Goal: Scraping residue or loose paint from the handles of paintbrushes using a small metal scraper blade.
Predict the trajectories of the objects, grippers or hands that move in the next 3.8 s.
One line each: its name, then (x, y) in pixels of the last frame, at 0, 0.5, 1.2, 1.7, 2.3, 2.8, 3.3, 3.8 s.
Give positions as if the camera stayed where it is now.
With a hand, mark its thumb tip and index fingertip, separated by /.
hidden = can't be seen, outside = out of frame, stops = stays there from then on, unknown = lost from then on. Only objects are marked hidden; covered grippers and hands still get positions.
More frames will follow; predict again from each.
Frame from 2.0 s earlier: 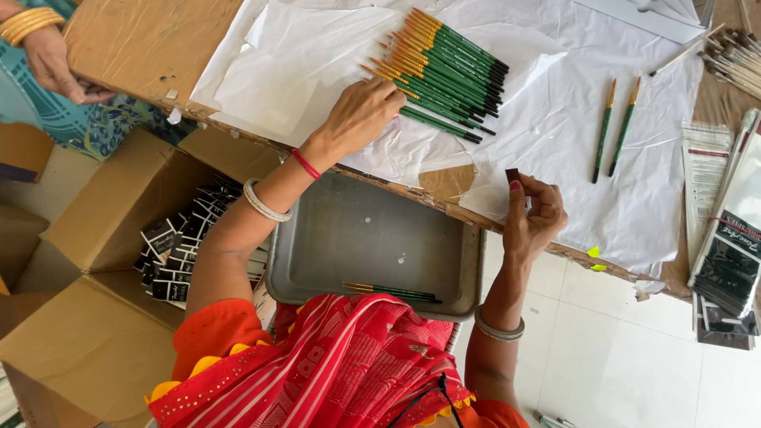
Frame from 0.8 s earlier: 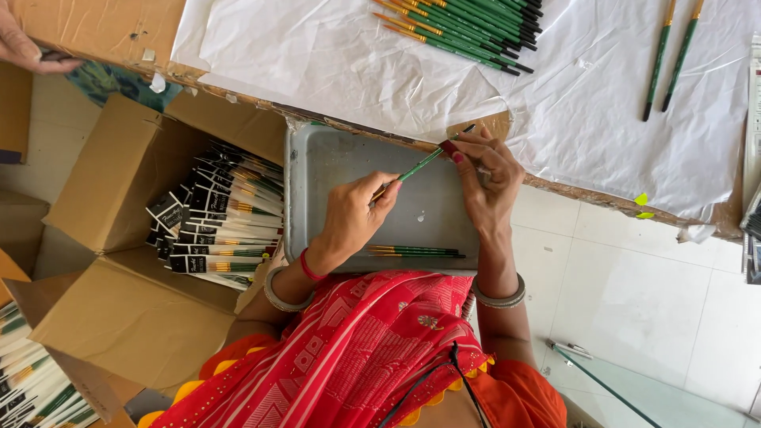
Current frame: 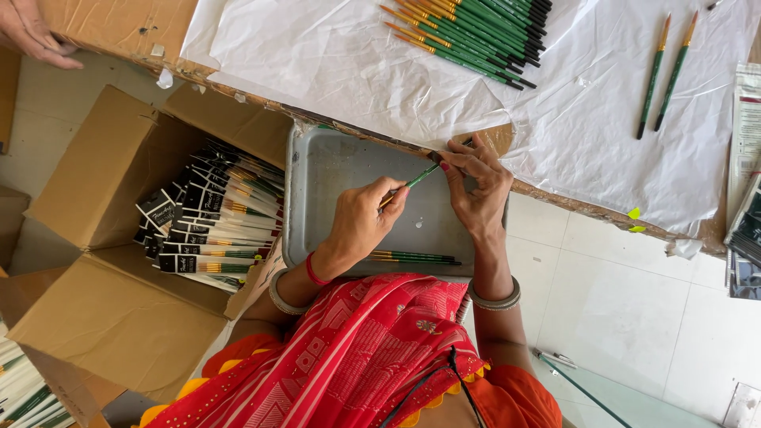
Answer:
small metal scraper blade: (435, 157) (438, 155) (444, 154) (462, 143) (577, 128) (574, 130) (576, 130) (575, 137)
green-handled paintbrush: (422, 175) (426, 175) (430, 173) (425, 172) (436, 225) (438, 251) stops
green-handled paintbrush: (458, 62) (458, 62) (458, 62) (458, 62) (458, 62) (463, 67) (482, 87) (422, 162)
left hand: (407, 193)/(402, 187) (407, 191)/(402, 186) (409, 192)/(404, 189) (407, 188)/(403, 185) (436, 214)/(441, 199) (412, 48)/(414, 48) (420, 107)/(411, 100) (384, 186)/(381, 183)
right hand: (446, 161)/(445, 151) (448, 160)/(448, 150) (455, 158)/(455, 145) (469, 150)/(468, 139) (581, 138)/(587, 127) (576, 138)/(581, 129) (579, 136)/(582, 128) (580, 145)/(582, 137)

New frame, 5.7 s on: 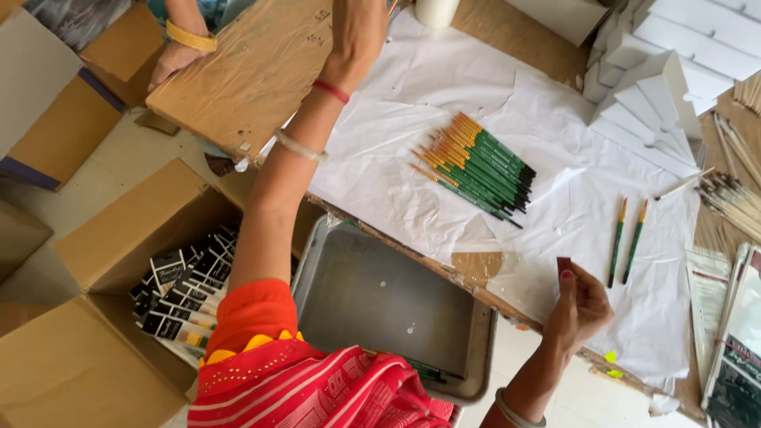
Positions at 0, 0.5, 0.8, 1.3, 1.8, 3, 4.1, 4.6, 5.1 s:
small metal scraper blade: (564, 265) (565, 267) (564, 270) (559, 266) (565, 273) (434, 276) (426, 279) (428, 276) (432, 270)
green-handled paintbrush: (458, 193) (458, 193) (458, 193) (456, 194) (442, 257) (417, 287) stops
right hand: (568, 275)/(573, 267) (570, 272)/(575, 265) (568, 277)/(573, 268) (564, 277)/(568, 268) (568, 282)/(572, 276) (442, 283)/(444, 275) (433, 283)/(435, 275) (434, 282)/(436, 274) (439, 279)/(442, 274)

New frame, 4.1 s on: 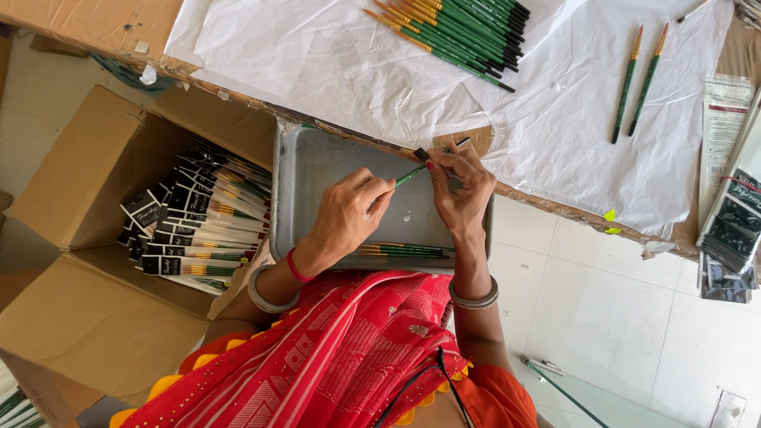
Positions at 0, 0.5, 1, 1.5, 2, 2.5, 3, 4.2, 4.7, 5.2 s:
small metal scraper blade: (422, 156) (424, 152) (428, 146) (574, 124) (568, 128) (572, 125) (525, 139) (422, 163) stops
green-handled paintbrush: (413, 174) (414, 172) (415, 173) (423, 214) (402, 239) (402, 239) (402, 239) hidden hidden hidden
green-handled paintbrush: (446, 57) (446, 57) (446, 57) (446, 57) (461, 67) (467, 86) (428, 163) (429, 174) stops
left hand: (391, 193)/(389, 184) (390, 193)/(389, 186) (391, 192)/(389, 189) (398, 195)/(400, 164) (416, 50)/(415, 49) (421, 84)/(410, 85) (402, 180)/(397, 176) (408, 196)/(400, 191) stops
right hand: (431, 159)/(432, 149) (432, 157)/(433, 147) (437, 154)/(440, 147) (579, 132)/(582, 124) (572, 136)/(577, 129) (575, 131)/(581, 126) (530, 146)/(533, 144) (433, 169)/(431, 159) stops

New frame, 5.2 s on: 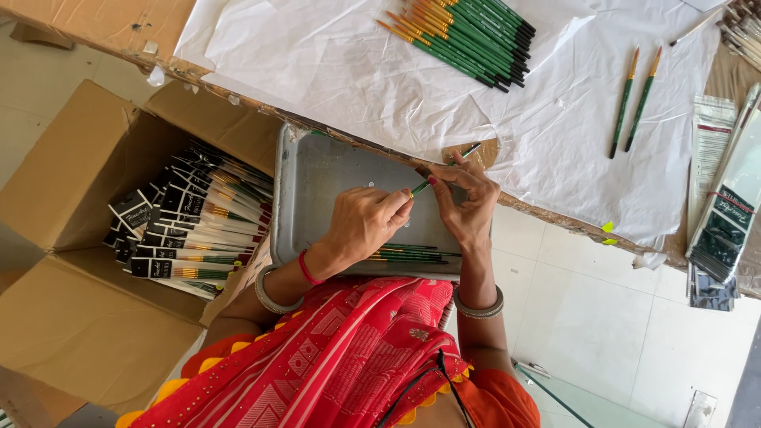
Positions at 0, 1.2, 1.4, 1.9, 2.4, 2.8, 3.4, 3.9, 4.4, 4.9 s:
small metal scraper blade: (423, 172) (432, 169) (429, 171) (427, 174) (431, 171) (429, 173) (431, 171) (430, 170) (440, 168) (591, 84)
green-handled paintbrush: (429, 182) (430, 180) (430, 179) (429, 181) (428, 181) (429, 181) (429, 182) (431, 182) (432, 184) (441, 172)
left hand: (411, 203)/(401, 202) (410, 202)/(400, 201) (409, 200)/(401, 198) (412, 202)/(404, 200) (414, 201)/(405, 200) (413, 202)/(406, 200) (416, 204)/(407, 202) (418, 203)/(406, 204) (416, 200)/(405, 201) (393, 194)/(396, 192)
right hand: (434, 175)/(434, 167) (440, 173)/(440, 164) (439, 174)/(438, 165) (436, 176)/(436, 169) (438, 175)/(438, 167) (438, 176)/(438, 168) (438, 175)/(439, 167) (437, 174)/(439, 168) (445, 171)/(444, 164) (590, 105)/(591, 102)

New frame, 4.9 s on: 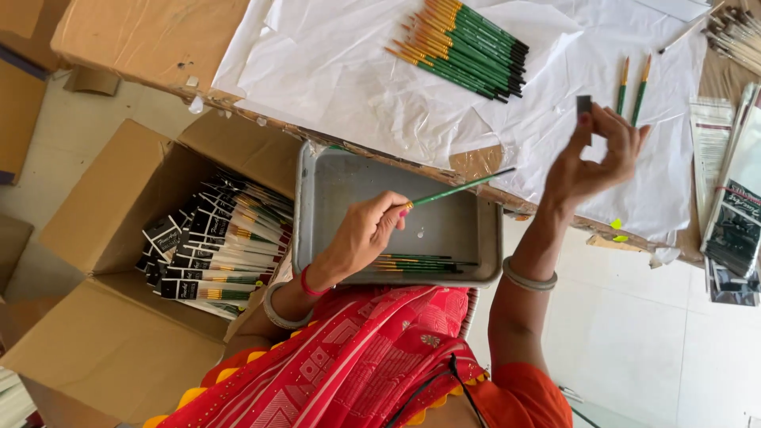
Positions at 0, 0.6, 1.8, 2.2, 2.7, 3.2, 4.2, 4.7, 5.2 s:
small metal scraper blade: (584, 106) (561, 149) (471, 189) (435, 195) (432, 197) (450, 187) (439, 190) stops
green-handled paintbrush: (449, 191) (429, 259) hidden hidden hidden hidden hidden hidden hidden
green-handled paintbrush: (442, 75) (442, 75) (445, 187) (437, 198) (434, 204) (432, 202) (438, 198) stops
left hand: (405, 212)/(408, 210) (414, 122)/(421, 115) (413, 216)/(412, 207) (407, 225)/(405, 223) (407, 231)/(405, 229) (406, 226)/(403, 223) (412, 226)/(409, 221) stops
right hand: (585, 124)/(585, 122) (567, 154)/(570, 151) (478, 194)/(479, 188) (445, 199)/(447, 192) (440, 203)/(441, 196) (458, 193)/(459, 194) (447, 194)/(450, 187) stops

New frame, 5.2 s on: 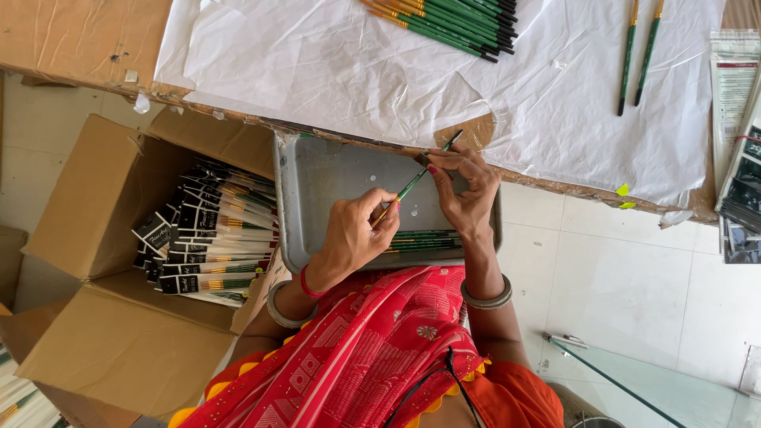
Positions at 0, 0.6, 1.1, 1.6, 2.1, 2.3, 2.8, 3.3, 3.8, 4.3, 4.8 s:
small metal scraper blade: (422, 160) (420, 166) (416, 154) (556, 99) (581, 108) (513, 156) (557, 129) (546, 125) (522, 135) (430, 167) (428, 165)
green-handled paintbrush: (417, 177) (417, 177) (457, 197) (417, 218) hidden hidden hidden hidden hidden hidden hidden
green-handled paintbrush: hidden hidden outside outside outside outside outside (462, 16) (454, 150) (429, 183) (428, 183)
left hand: (397, 206)/(393, 199) (395, 204)/(394, 200) (426, 231)/(421, 224) (406, 235)/(406, 208) outside outside (423, 31)/(421, 32) (398, 39)/(389, 35) (393, 184)/(396, 169) (393, 206)/(389, 200) (392, 207)/(390, 199)
right hand: (432, 165)/(433, 159) (429, 168)/(431, 162) (430, 157)/(428, 154) (564, 108)/(567, 99) (589, 116)/(592, 108) (522, 169)/(520, 166) (564, 132)/(571, 127) (553, 124)/(554, 121) (527, 138)/(527, 132) (440, 171)/(438, 162) (438, 169)/(438, 164)

